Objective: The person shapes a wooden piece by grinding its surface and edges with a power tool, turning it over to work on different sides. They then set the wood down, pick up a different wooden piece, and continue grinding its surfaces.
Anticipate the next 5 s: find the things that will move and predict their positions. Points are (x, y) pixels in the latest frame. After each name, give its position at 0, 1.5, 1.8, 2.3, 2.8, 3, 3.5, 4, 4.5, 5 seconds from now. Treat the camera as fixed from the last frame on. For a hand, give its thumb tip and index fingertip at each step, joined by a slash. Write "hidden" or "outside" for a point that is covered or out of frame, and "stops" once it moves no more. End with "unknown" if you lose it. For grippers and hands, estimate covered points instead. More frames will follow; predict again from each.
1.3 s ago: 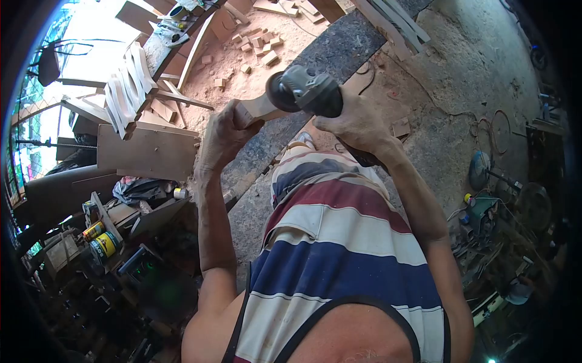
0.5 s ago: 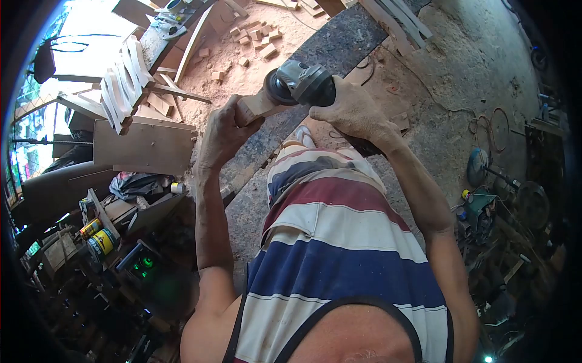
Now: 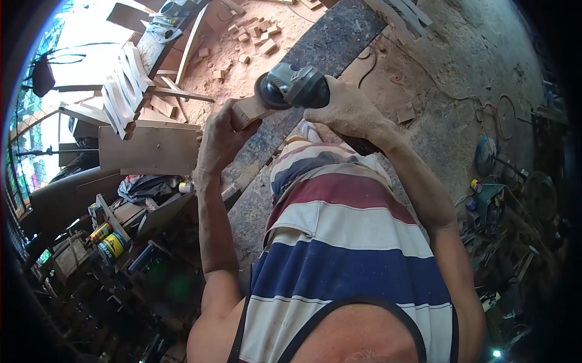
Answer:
angle grinder: (311, 91) (322, 91) (370, 100) (392, 127) (379, 111) (381, 110) (357, 109) (311, 100) (311, 90) (308, 91)
curved wooden piece: (257, 107) (255, 99) (277, 102) (289, 103) (283, 102) (286, 104) (287, 102) (274, 103) (274, 99) (269, 100)
left hand: (258, 122)/(246, 107) (227, 121)/(222, 113) (224, 107)/(233, 108) (235, 100)/(242, 102) (243, 129)/(252, 132) (247, 136)/(253, 135) (239, 129)/(240, 128) (236, 118)/(239, 118) stops
right hand: (311, 115)/(319, 95) (317, 108)/(323, 103) (364, 108)/(367, 112) (383, 134)/(391, 131) (371, 121)/(378, 118) (374, 122)/(381, 116) (354, 125)/(362, 107) (313, 118)/(324, 99) (308, 108)/(322, 92) (304, 105)/(312, 91)

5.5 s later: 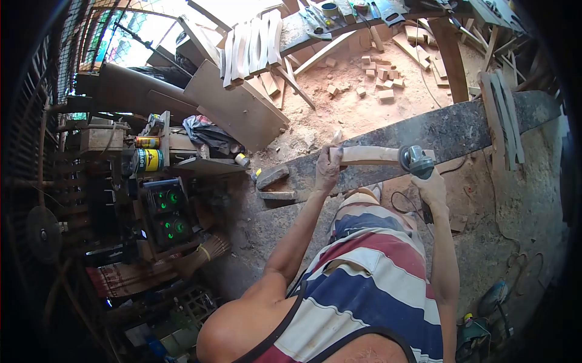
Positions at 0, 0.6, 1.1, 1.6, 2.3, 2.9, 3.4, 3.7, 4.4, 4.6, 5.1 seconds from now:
angle grinder: (422, 168) (407, 164) (404, 160) (426, 164) (400, 159) (407, 159) (432, 162) (427, 162) (401, 151) (400, 148) (422, 153)
curved wooden piece: (380, 155) (378, 155) (373, 151) (386, 154) (370, 151) (372, 151) (387, 153) (382, 152) (370, 149) (369, 149) (378, 150)
left hand: (340, 150)/(339, 149) (346, 147)/(338, 145) (344, 145)/(337, 144) stops
right hand: (414, 178)/(428, 170) (397, 175)/(411, 169) (395, 175)/(406, 171) (419, 177)/(432, 170) (392, 174)/(404, 172) (399, 173)/(412, 169) (428, 175)/(441, 169) (420, 174)/(435, 166) (394, 166)/(404, 163) (394, 164)/(408, 160) (415, 165)/(428, 161)

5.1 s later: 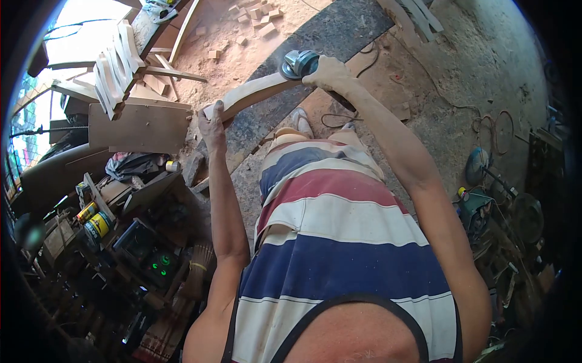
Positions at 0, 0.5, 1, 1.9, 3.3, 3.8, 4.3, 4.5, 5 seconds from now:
angle grinder: (309, 65) (319, 62) (316, 68) (332, 62) (390, 100) (387, 102) (384, 98) (384, 97) (342, 89)
curved wooden piece: (260, 88) (263, 88) (260, 86) (272, 85) (235, 102) (233, 101) (231, 92) (227, 89) (248, 102)
left hand: (219, 101)/(215, 105) (219, 100)/(216, 104) (219, 98)/(217, 102) (222, 104)/(212, 102) (217, 121)/(196, 117) (214, 120)/(195, 116) (238, 96)/(195, 104) (232, 87)/(194, 91) (193, 130)/(198, 131)
right hand: (307, 81)/(323, 70) (315, 79)/(332, 64) (312, 84)/(326, 70) (330, 79)/(344, 66) (379, 107)/(385, 105) (375, 110)/(383, 110) (373, 106)/(379, 107) (373, 105)/(379, 103) (337, 103)/(349, 91)

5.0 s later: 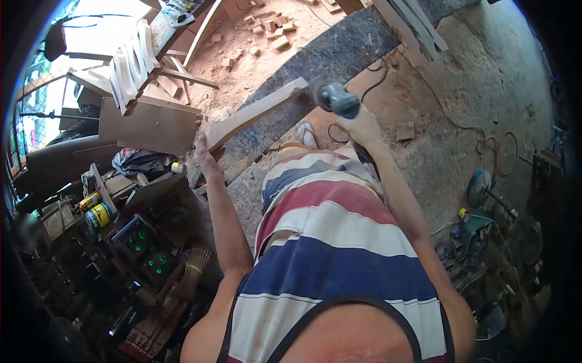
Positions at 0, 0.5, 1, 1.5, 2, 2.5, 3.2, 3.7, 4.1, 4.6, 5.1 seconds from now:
angle grinder: (345, 105) (282, 112) (273, 109) (272, 99) (296, 86) (309, 79) (287, 79) (278, 77) (269, 81) (260, 80) (303, 72)
curved wooden piece: (255, 112) (247, 117) (241, 117) (240, 112) (248, 105) (254, 103) (237, 102) (231, 101) (230, 102) (232, 102) (247, 101)
left hand: (201, 134)/(206, 135) (202, 135)/(206, 137) (201, 131)/(206, 135) (200, 126)/(204, 129) (199, 122)/(203, 126) (207, 123)/(208, 130) (201, 107)/(202, 115) (199, 102)/(199, 112) (201, 103)/(198, 112) (201, 103)/(200, 112) (203, 111)/(204, 117)
right hand: (339, 118)/(351, 107) (280, 129)/(294, 112) (268, 127)/(284, 109) (268, 115)/(285, 97) (292, 101)/(308, 83) (310, 93)/(323, 77) (284, 97)/(298, 90) (277, 95)/(292, 92) (271, 98)/(284, 94) (259, 99)/(273, 95) (301, 86)/(318, 74)

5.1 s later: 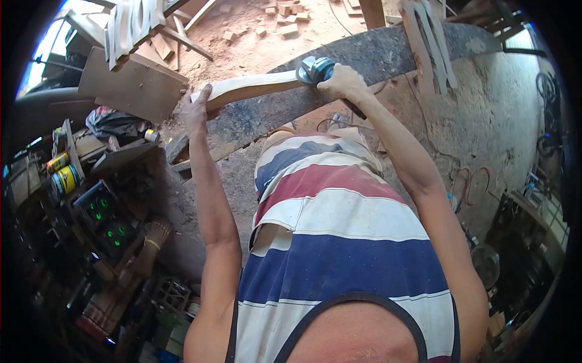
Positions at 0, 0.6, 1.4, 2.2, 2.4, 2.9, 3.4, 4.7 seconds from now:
angle grinder: (325, 72) (286, 76) (303, 79) (285, 77) (277, 77) (306, 76) (329, 65) (267, 82)
curved wooden piece: (258, 85) (247, 84) (251, 88) (248, 88) (245, 90) (253, 90) (262, 88) (241, 96)
left hand: (209, 85)/(206, 91) (211, 80)/(206, 88) (209, 88)/(205, 93) (210, 88)/(205, 94) (211, 88)/(207, 95) (210, 94)/(207, 99) stops
right hand: (321, 86)/(337, 77) (281, 95)/(294, 90) (300, 91)/(315, 84) (280, 94)/(296, 88) (274, 94)/(290, 85) (306, 91)/(319, 82) (329, 78)/(342, 69) (268, 102)/(285, 88)

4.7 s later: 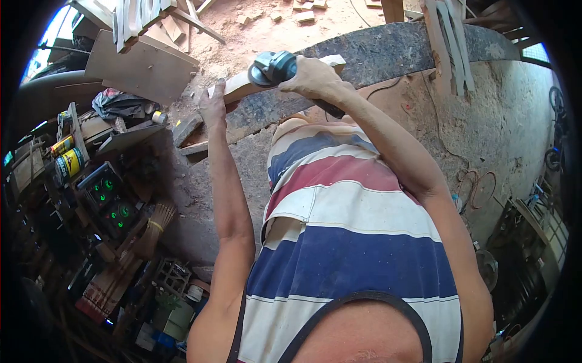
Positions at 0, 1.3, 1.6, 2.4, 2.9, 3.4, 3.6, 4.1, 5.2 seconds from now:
angle grinder: (283, 69) (404, 82) (394, 79) (318, 82) (302, 77) (301, 73) (324, 71) (290, 79) (291, 72)
curved wooden piece: (255, 82) (281, 87) (280, 83) (275, 83) (262, 85) (264, 84) (279, 80) (245, 86) (247, 86)
left hand: (222, 80)/(221, 86) (232, 105)/(239, 111) (226, 100)/(234, 106) (219, 89)/(228, 95) (222, 85)/(224, 95) (222, 87)/(226, 93) (221, 88)/(228, 94) (221, 78)/(230, 86) (217, 80)/(227, 90)
right hand: (284, 90)/(302, 76) (393, 87)/(401, 91) (385, 86)/(393, 89) (316, 101)/(322, 85) (298, 100)/(308, 83) (298, 92)/(309, 84) (318, 88)/(329, 81) (297, 103)/(309, 85) (293, 97)/(308, 77)

